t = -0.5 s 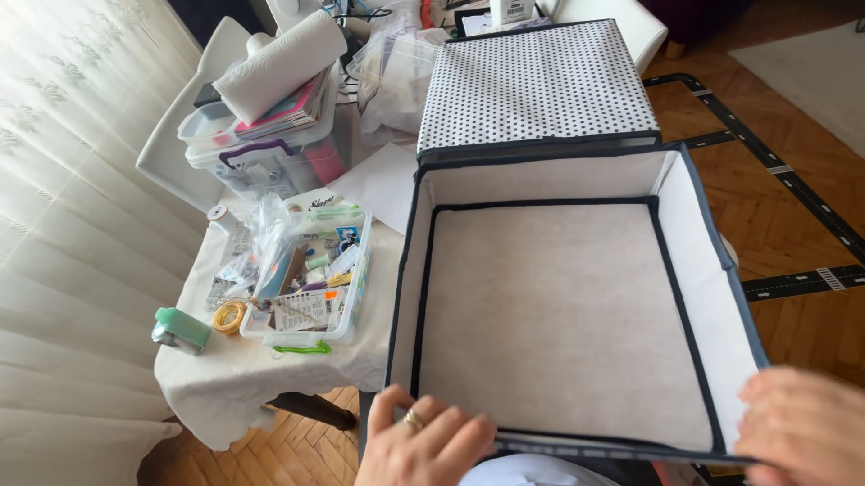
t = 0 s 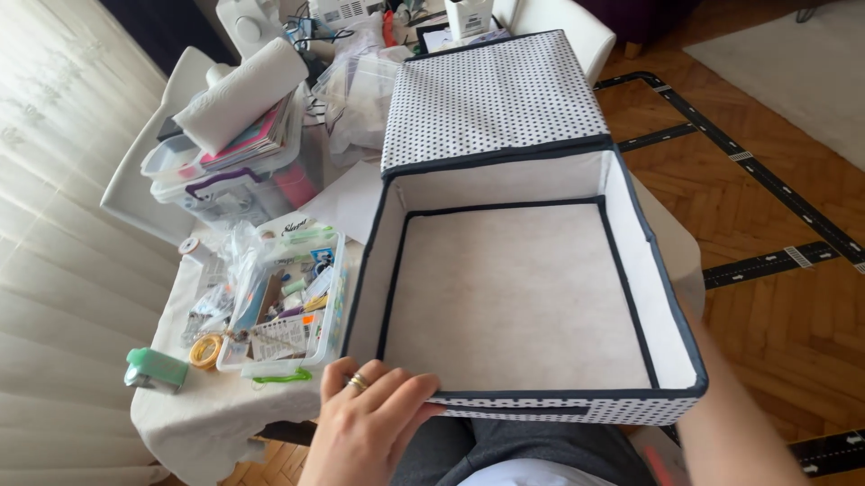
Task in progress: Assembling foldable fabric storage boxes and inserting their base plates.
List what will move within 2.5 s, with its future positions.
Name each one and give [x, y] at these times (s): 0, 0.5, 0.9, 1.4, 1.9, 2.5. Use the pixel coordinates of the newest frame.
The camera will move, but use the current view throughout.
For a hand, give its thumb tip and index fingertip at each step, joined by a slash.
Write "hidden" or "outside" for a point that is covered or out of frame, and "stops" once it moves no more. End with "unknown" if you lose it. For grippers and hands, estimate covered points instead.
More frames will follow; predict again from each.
open polka-dot fabric drawer box: [514, 290] [514, 273] [449, 314] [475, 349] [512, 324] [495, 301]
left hand: [441, 406]/[431, 388] [427, 392]/[417, 377] [362, 466]/[341, 432] [402, 485]/[395, 462] [424, 423]/[416, 405] [424, 399]/[419, 388]
right hand: [619, 212]/[615, 196] [555, 216]/[551, 201] [523, 224]/[516, 213] [518, 160]/[522, 134] [520, 151]/[525, 145] [528, 141]/[541, 134]

